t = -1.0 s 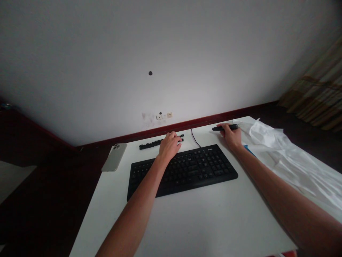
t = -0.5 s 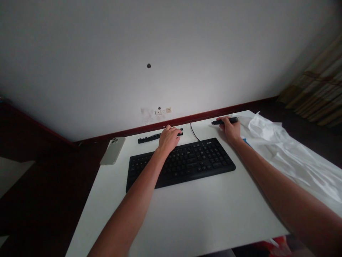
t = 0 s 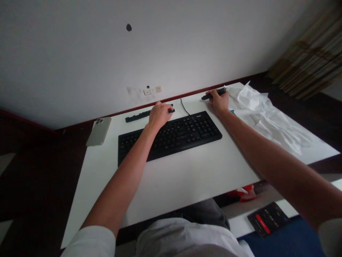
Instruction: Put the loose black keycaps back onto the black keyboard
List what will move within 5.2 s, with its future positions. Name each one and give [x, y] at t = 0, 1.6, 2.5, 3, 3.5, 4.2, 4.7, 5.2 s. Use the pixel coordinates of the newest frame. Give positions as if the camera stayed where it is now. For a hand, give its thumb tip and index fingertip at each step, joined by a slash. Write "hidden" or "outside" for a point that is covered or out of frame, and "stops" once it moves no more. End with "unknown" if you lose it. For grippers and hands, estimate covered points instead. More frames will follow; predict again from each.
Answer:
black pen-shaped tool: [214, 94] [214, 95] [215, 94] [201, 99] [185, 108] [181, 112] [182, 113] [179, 115]
black keycap: [173, 111] [178, 122] hidden hidden hidden hidden hidden hidden
left hand: [171, 113]/[173, 111] [178, 126]/[180, 125] [181, 126]/[178, 123] [123, 127]/[126, 131] [121, 127]/[128, 129] [125, 129]/[127, 129] [122, 126]/[125, 126] [125, 126]/[128, 130]
right hand: [211, 90]/[208, 94] [210, 92]/[208, 95] [216, 84]/[208, 94] [194, 86]/[195, 88] [171, 107]/[184, 115] [170, 112]/[181, 120] [170, 115]/[180, 123] [168, 115]/[178, 123]

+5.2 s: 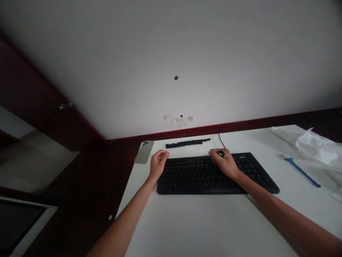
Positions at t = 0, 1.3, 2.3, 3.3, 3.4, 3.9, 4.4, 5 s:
black pen-shaped tool: [221, 153] [231, 146] [230, 146] [230, 147] [231, 147] [232, 146] [179, 150] [171, 160]
black keycap: [167, 147] [166, 148] [171, 165] [174, 168] [174, 168] hidden hidden hidden
left hand: [168, 153]/[169, 156] [165, 151]/[167, 146] [172, 170]/[173, 169] [173, 172]/[176, 172] [173, 172]/[176, 172] [166, 164]/[168, 164] [164, 164]/[166, 161] [164, 164]/[166, 161]
right hand: [209, 151]/[219, 161] [217, 145]/[227, 154] [217, 145]/[226, 153] [217, 145]/[226, 152] [217, 145]/[226, 153] [217, 141]/[225, 153] [166, 147]/[179, 156] [159, 159]/[170, 168]

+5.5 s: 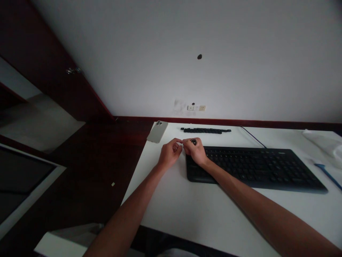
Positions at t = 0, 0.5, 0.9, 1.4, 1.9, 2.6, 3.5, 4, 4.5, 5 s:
black pen-shaped tool: [194, 143] [226, 133] [238, 135] [234, 133] stops
black keycap: hidden [185, 131] [185, 131] [189, 131] [188, 132] [184, 136] [195, 152] stops
left hand: [180, 147]/[182, 144] [179, 147]/[181, 145] [179, 148]/[183, 145] [187, 134]/[190, 131] [187, 135]/[191, 132] [182, 138]/[186, 132] [194, 154]/[198, 153] stops
right hand: [182, 140]/[190, 151] [214, 126]/[224, 137] [229, 125]/[236, 136] [223, 127]/[229, 137] stops

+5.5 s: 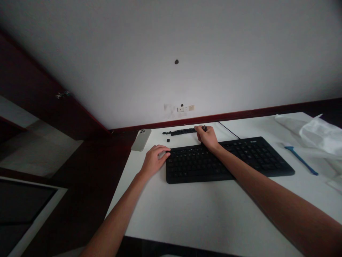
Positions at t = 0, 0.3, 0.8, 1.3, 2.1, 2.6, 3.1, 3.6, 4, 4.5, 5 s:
black pen-shaped tool: [204, 129] [202, 133] [183, 136] [169, 142] [169, 145] [186, 134] [202, 130] stops
black keycap: [164, 133] [164, 133] [164, 133] [164, 133] [164, 133] [164, 133] [164, 133] [164, 133] [163, 136] [168, 150] [169, 151]
left hand: [169, 153]/[171, 151] [161, 147]/[162, 147] [159, 148]/[162, 147] [159, 150]/[162, 147] [162, 152]/[165, 148] [160, 151]/[163, 147] [159, 149]/[159, 139] [164, 136]/[164, 126] [162, 138]/[163, 131] [168, 152]/[170, 151] [168, 153]/[171, 153]
right hand: [195, 126]/[200, 137] [195, 126]/[201, 134] [169, 132]/[182, 139] [157, 142]/[168, 149] [160, 144]/[167, 153] [177, 131]/[186, 137] [194, 126]/[199, 133] stops

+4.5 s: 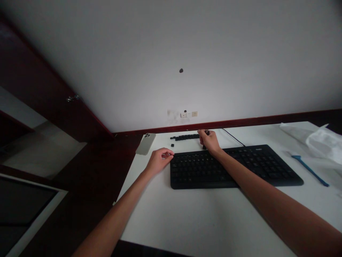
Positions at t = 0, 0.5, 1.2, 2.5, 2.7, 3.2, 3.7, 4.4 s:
black pen-shaped tool: [206, 135] [206, 135] [206, 135] [206, 138] [204, 138] [175, 142] [172, 144] [195, 139]
left hand: [172, 156]/[174, 155] [173, 157]/[175, 158] [172, 156]/[174, 156] [167, 152]/[169, 151] [167, 152]/[168, 149] stops
right hand: [198, 131]/[203, 139] [198, 131]/[203, 139] [198, 131]/[203, 139] [198, 131]/[205, 137] [194, 131]/[204, 139] [164, 141]/[174, 147] [162, 144]/[170, 152] [186, 135]/[194, 142]

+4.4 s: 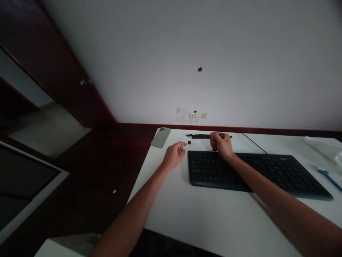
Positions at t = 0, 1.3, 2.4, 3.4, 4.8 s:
black pen-shaped tool: [220, 138] [229, 136] [229, 136] [228, 137] [208, 147]
black keycap: [188, 135] [181, 142] [182, 145] [179, 152] [196, 148]
left hand: [184, 151]/[187, 146] [184, 141]/[182, 143] [183, 146]/[185, 145] [182, 155]/[183, 152] [190, 144]/[188, 143]
right hand: [210, 134]/[218, 142] [220, 131]/[225, 140] [220, 131]/[225, 140] [220, 131]/[224, 141] [199, 149]/[195, 147]

